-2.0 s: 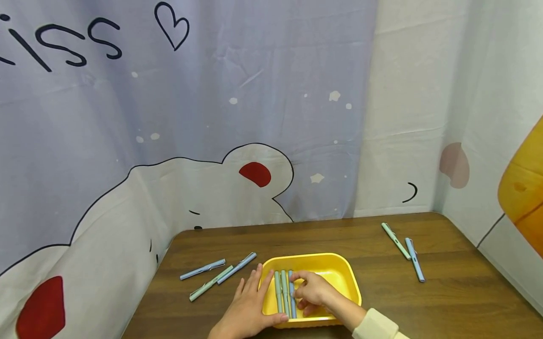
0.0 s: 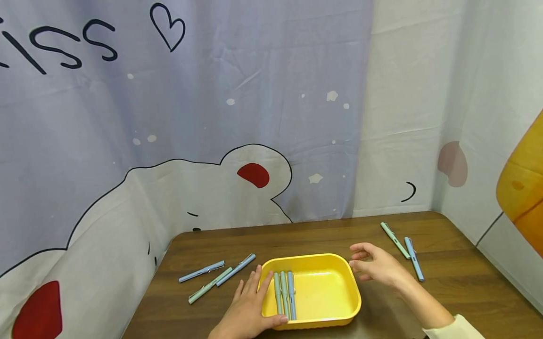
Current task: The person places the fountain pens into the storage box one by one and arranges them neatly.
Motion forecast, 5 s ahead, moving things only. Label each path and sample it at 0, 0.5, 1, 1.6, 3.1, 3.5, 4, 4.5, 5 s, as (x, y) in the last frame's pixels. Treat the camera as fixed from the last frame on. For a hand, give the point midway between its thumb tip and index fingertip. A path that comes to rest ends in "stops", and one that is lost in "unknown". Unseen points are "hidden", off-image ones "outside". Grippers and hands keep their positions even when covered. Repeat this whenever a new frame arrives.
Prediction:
blue fountain pen: (414, 259) (414, 259) (414, 259) (414, 259) hidden (417, 257) (409, 250) (397, 250) (384, 253)
right hand: (345, 255) (362, 249) (380, 247) (400, 248) unknown

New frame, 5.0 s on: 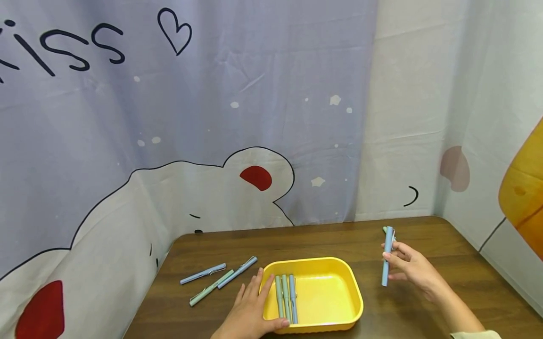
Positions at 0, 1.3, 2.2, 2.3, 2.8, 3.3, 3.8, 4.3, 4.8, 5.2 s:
blue fountain pen: (387, 256) (356, 270) (336, 279) (333, 281) (324, 287) (319, 291) (314, 293) (309, 294) (305, 296) (303, 299)
right hand: (377, 247) (347, 257) (327, 266) (324, 267) (315, 273) (310, 279) (306, 284) (302, 288) (299, 293) (298, 293)

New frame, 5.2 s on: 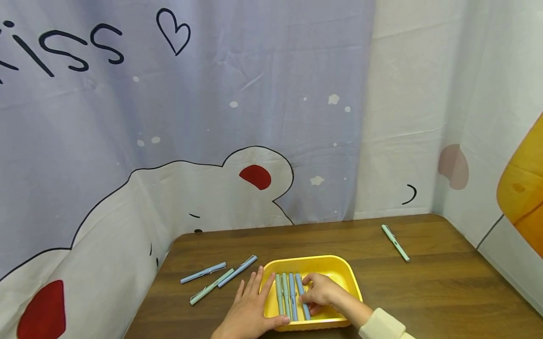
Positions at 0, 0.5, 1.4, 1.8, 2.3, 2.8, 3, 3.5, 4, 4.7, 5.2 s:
right hand: (298, 291) (299, 293) (302, 287) (313, 274) (333, 261) (353, 252) (358, 249) (372, 245) (381, 241) (386, 238) (387, 239)

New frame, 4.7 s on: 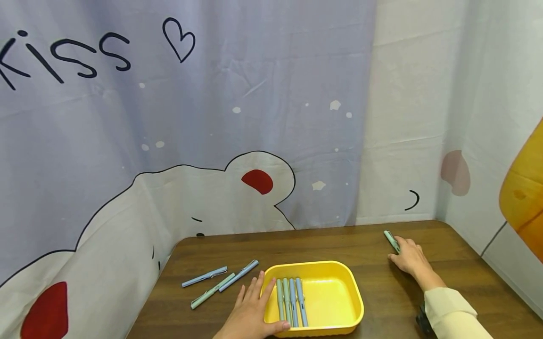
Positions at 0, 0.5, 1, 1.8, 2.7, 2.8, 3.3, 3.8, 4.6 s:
green fountain pen: (397, 248) (396, 248) (392, 255) (379, 251) (368, 259) (367, 259) (355, 268) (342, 276) (329, 285)
right hand: (388, 244) (389, 244) (385, 252) (370, 245) (361, 250) (360, 249) (349, 255) (338, 263) (324, 272)

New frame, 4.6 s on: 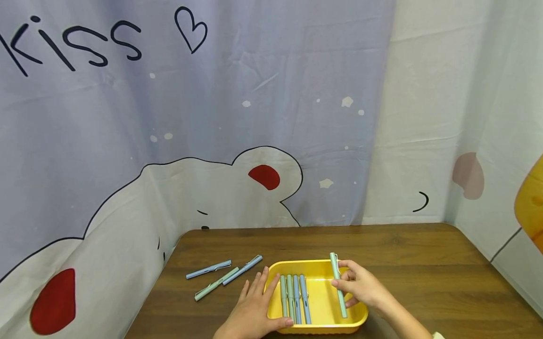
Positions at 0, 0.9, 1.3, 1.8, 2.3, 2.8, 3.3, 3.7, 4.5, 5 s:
green fountain pen: (339, 284) (327, 290) (323, 293) (318, 295) (316, 298) stops
right hand: (329, 271) (317, 276) (314, 281) (310, 287) (309, 292) (309, 294) (308, 296) (309, 297) (320, 278) (333, 281)

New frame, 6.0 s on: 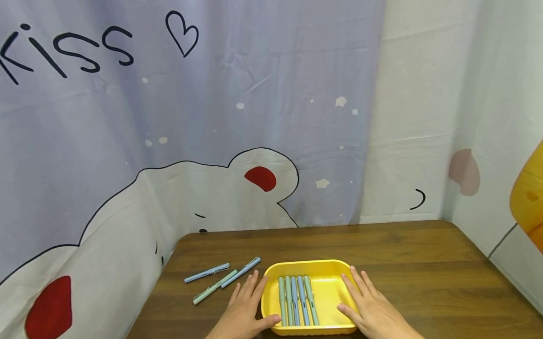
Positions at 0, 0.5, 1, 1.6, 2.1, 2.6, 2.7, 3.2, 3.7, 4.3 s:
blue fountain pen: (241, 272) (241, 272) (241, 272) (241, 272) (241, 272) (245, 275) (245, 275) (246, 276) (244, 274) (256, 269)
left hand: (270, 291) (255, 283) (248, 276) (248, 269) (250, 266) (246, 269) (246, 270) (245, 273) (248, 270) (257, 265)

